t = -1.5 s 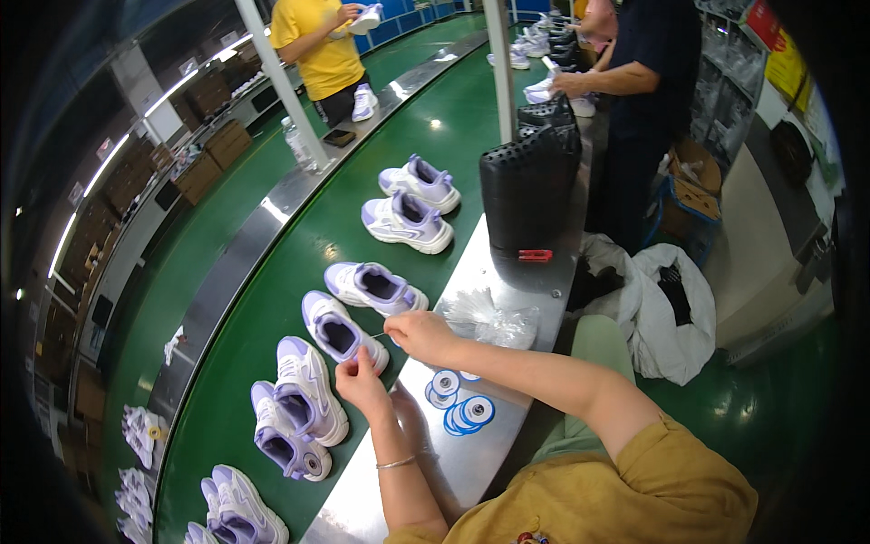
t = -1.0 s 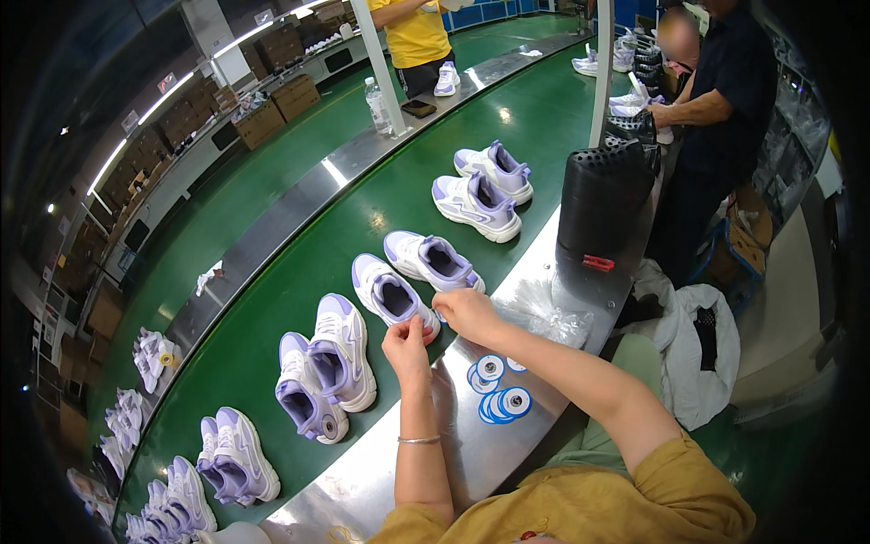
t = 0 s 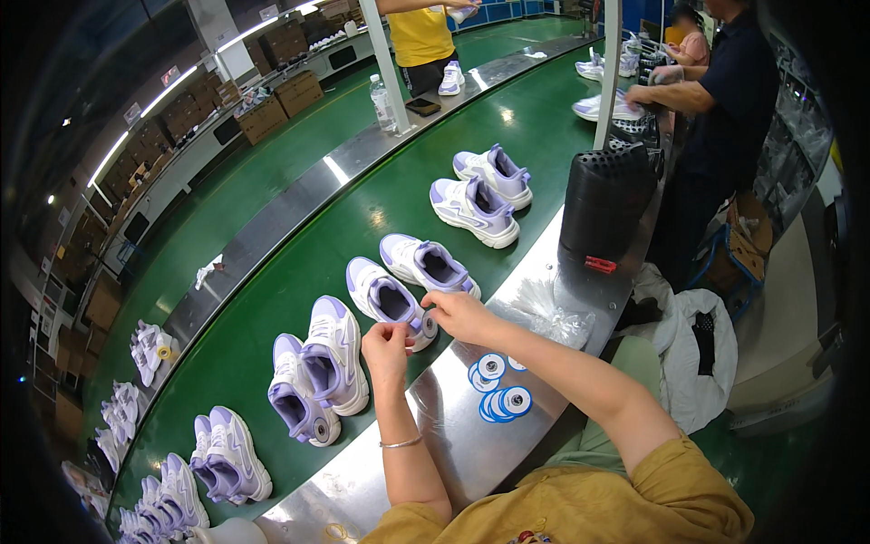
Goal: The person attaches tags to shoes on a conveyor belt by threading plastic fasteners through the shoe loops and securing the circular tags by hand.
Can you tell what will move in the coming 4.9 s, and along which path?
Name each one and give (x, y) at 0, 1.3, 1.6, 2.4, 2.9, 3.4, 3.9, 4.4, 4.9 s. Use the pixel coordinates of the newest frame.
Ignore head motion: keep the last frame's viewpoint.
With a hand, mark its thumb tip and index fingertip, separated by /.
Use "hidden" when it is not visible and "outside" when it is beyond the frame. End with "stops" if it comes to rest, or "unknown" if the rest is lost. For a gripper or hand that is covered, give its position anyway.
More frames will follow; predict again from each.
round blue and white tag: (517, 362) (517, 362) (517, 362) (517, 362) (517, 362) (517, 362) (528, 341) (538, 324) (545, 309)
clear plastic fastener: (416, 318) (418, 300) (418, 300) (419, 304) hidden hidden hidden hidden hidden
clear plastic fastener: hidden hidden hidden hidden hidden hidden (529, 237) (554, 198) (564, 248)
left hand: (405, 323)/(406, 329) (415, 311)/(414, 303) (418, 308)/(414, 298) (421, 308)/(413, 293) (410, 292)/(408, 295) (478, 276)/(474, 277) (570, 294)/(568, 273) (563, 290)/(565, 271) (543, 316)/(538, 294)
right hand: (432, 309)/(429, 309) (423, 299)/(422, 297) (422, 299)/(420, 286) (423, 309)/(421, 298) (521, 237)/(519, 230) (539, 237)/(543, 239) (530, 232)/(530, 232) (566, 180)/(560, 185) (568, 246)/(565, 251)

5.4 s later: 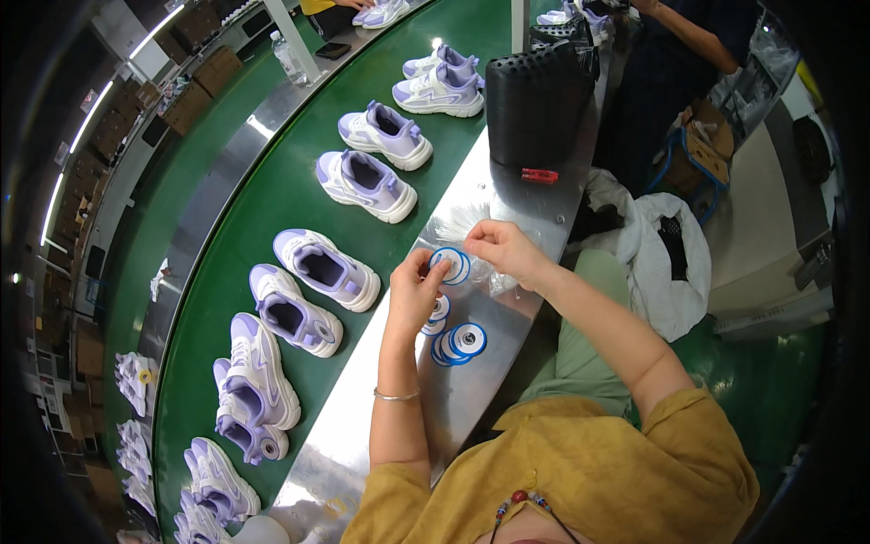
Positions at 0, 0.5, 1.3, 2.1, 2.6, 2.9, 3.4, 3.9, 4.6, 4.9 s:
round blue and white tag: (450, 265) (460, 232) (451, 236) (440, 225) (448, 223) hidden hidden hidden (399, 182) (404, 179)
clear plastic fastener: (459, 245) (466, 223) (441, 244) (447, 217) (450, 216) (433, 209) (424, 203) (401, 184) (392, 188) (396, 174)
left hand: (450, 265)/(445, 266) (451, 263)/(445, 264) (431, 238)/(439, 251) (433, 223)/(441, 224) (443, 222)/(446, 220) (430, 215)/(429, 213) (416, 203)/(418, 203) (393, 203)/(390, 197) (374, 198)/(379, 200) (395, 185)/(395, 177)
right hand: (466, 247)/(466, 250) (473, 224)/(475, 222) (476, 241)/(470, 236) (465, 219)/(470, 219) (460, 221)/(463, 218) (445, 219)/(441, 216) (433, 201)/(432, 202) (420, 168)/(416, 170) (409, 173)/(408, 168) (403, 169)/(399, 167)

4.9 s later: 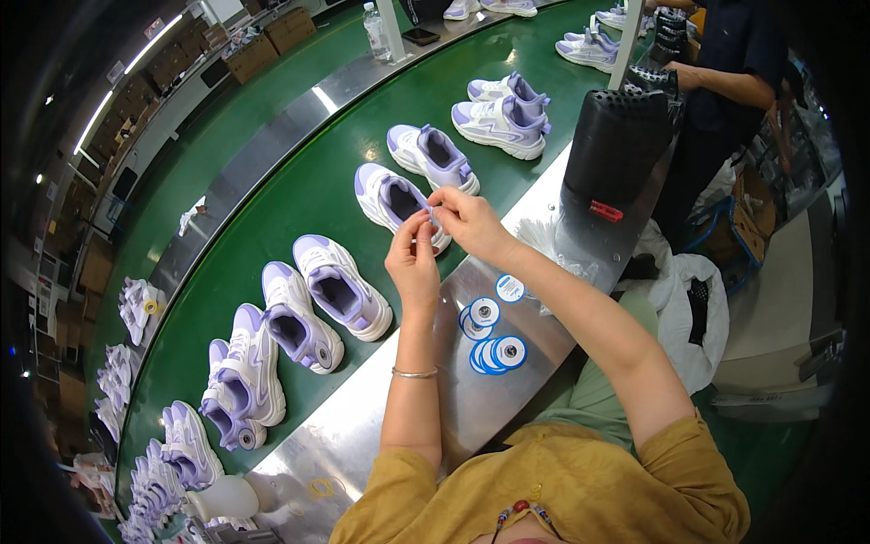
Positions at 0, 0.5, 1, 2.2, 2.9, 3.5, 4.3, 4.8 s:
round blue and white tag: (510, 287) (510, 287) (510, 287) (510, 287) (510, 287) (510, 287) (510, 287) (544, 239)
clear plastic fastener: hidden hidden hidden hidden hidden hidden (565, 133) (563, 173)
left hand: (426, 224)/(428, 215) (432, 223)/(434, 225) (423, 219)/(426, 209) (437, 216)/(430, 196) (417, 193)/(415, 191) (555, 237)/(556, 223) (548, 236)/(550, 218) (537, 254)/(532, 228)
right hand: (438, 209)/(434, 205) (446, 207)/(443, 207) (439, 209)/(442, 210) (437, 215)/(434, 204) (551, 177)/(550, 176) (536, 178)/(545, 179) (574, 122)/(573, 125) (564, 167)/(563, 171)

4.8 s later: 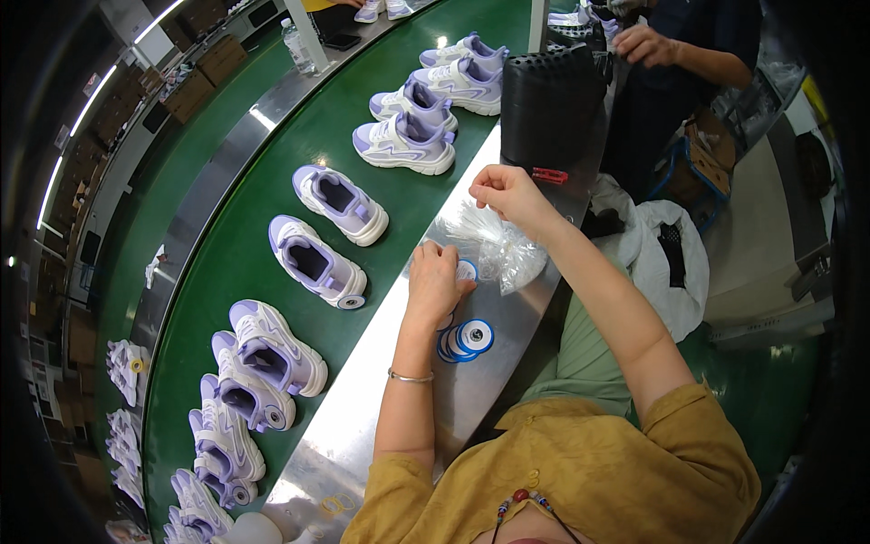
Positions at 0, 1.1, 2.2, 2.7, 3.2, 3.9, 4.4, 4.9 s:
round blue and white tag: (466, 272) (453, 227) hidden (451, 203) (445, 175) hidden hidden hidden
clear plastic fastener: (473, 199) (446, 194) (456, 201) (448, 195) (435, 176) (424, 174) (420, 162) (429, 157)
left hand: (467, 283)/(454, 258) (447, 216)/(451, 211) (448, 203)/(452, 203) (440, 195)/(438, 192) (430, 196)/(430, 193) (421, 181)/(418, 179) (404, 170)/(405, 172) (432, 166)/(435, 167)
right hand: (472, 192)/(474, 195) (455, 200)/(459, 200) (463, 206)/(467, 206) (458, 200)/(462, 200) (437, 163)/(442, 165) (438, 169)/(437, 171) (443, 152)/(438, 152) (432, 151)/(427, 151)

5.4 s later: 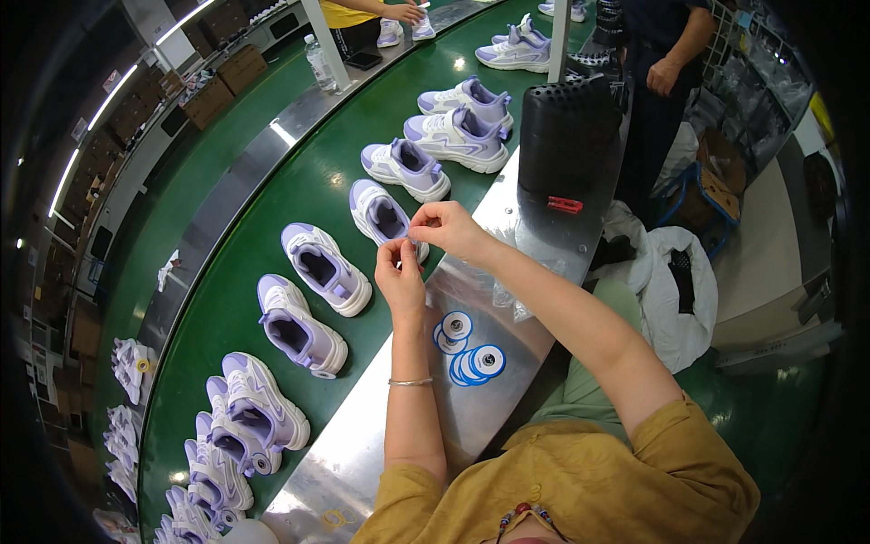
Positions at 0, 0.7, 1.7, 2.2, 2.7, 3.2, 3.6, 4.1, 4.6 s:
clear plastic fastener: hidden hidden hidden hidden hidden hidden (518, 191) (537, 137) (502, 231)
left hand: (407, 241)/(410, 244) (401, 236)/(403, 228) (415, 230)/(399, 214) (411, 238)/(383, 232) (437, 229)/(401, 204) (523, 242)/(520, 223) (544, 252)/(546, 227) (542, 254)/(545, 233) (469, 197)/(460, 182)
right hand: (412, 233)/(413, 232) (411, 231)/(412, 227) (415, 236)/(419, 230) (503, 176)/(502, 174) (520, 194)/(527, 194) (527, 187)/(533, 186) (517, 186)/(518, 185) (538, 127)/(539, 132) (507, 241)/(504, 231)

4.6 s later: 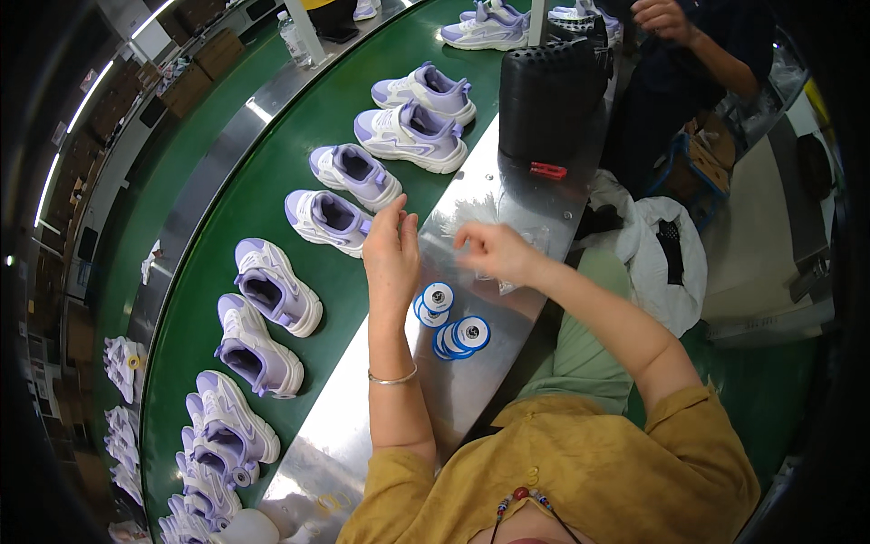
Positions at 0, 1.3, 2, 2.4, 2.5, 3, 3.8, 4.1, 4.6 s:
round blue and white tag: (438, 296) (438, 219) (452, 213) (448, 214) (447, 216) (455, 200) (456, 161) stops
clear plastic fastener: (455, 248) (447, 188) (454, 184) (450, 183) (447, 185) (453, 192) (448, 150) (444, 154) (428, 150)
left hand: (413, 218)/(404, 200) (438, 203)/(436, 189) (448, 194)/(449, 192) (438, 184)/(443, 187) (439, 185)/(444, 188) (444, 185)/(446, 195) (426, 179)/(429, 178) (425, 170)/(426, 167) (418, 154)/(421, 158)
right hand: (461, 259)/(458, 247) (463, 197)/(459, 182) (464, 188)/(459, 175) (460, 186)/(456, 177) (458, 188)/(453, 182) (466, 201)/(471, 201) (465, 144)/(465, 145) (458, 138)/(456, 139) (446, 144)/(440, 141)

